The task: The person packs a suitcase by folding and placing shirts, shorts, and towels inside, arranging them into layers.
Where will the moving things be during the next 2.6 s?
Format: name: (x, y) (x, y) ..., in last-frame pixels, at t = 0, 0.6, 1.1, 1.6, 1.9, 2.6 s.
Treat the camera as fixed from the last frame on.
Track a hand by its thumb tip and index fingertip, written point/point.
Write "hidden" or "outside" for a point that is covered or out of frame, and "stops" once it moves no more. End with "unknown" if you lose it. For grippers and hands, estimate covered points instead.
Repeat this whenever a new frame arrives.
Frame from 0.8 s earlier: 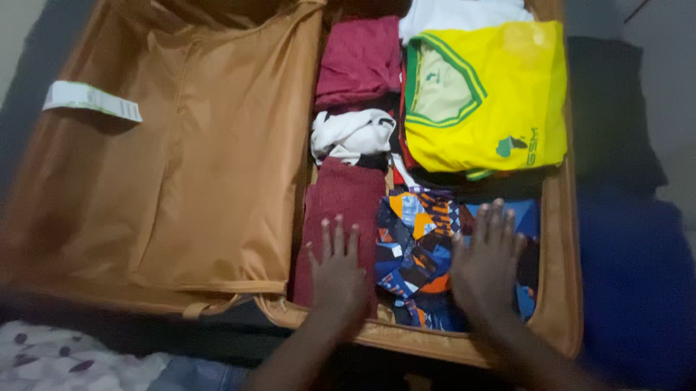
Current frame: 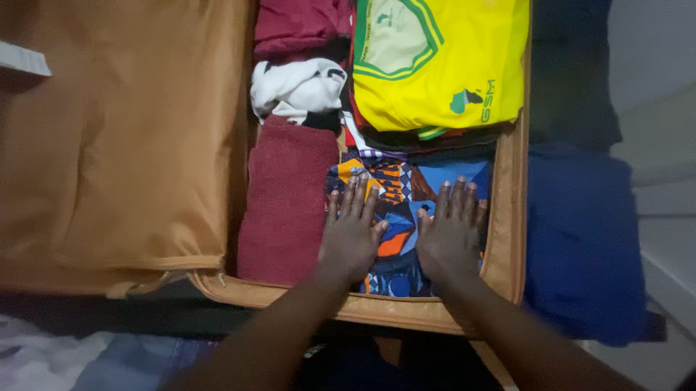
blue and orange patterned shirt: (405, 226) (407, 230) (408, 229) (408, 238) (412, 240) (460, 296)
left hand: (386, 223)/(372, 184) (386, 228)/(373, 190) (399, 209)/(384, 171) (407, 214)/(386, 177) (369, 245)/(358, 216) (488, 252)/(494, 227)
right hand: (422, 212)/(450, 184) (423, 214)/(447, 187) (419, 217)/(442, 184) (418, 222)/(440, 189) (426, 236)/(428, 224) (565, 247)/(539, 238)

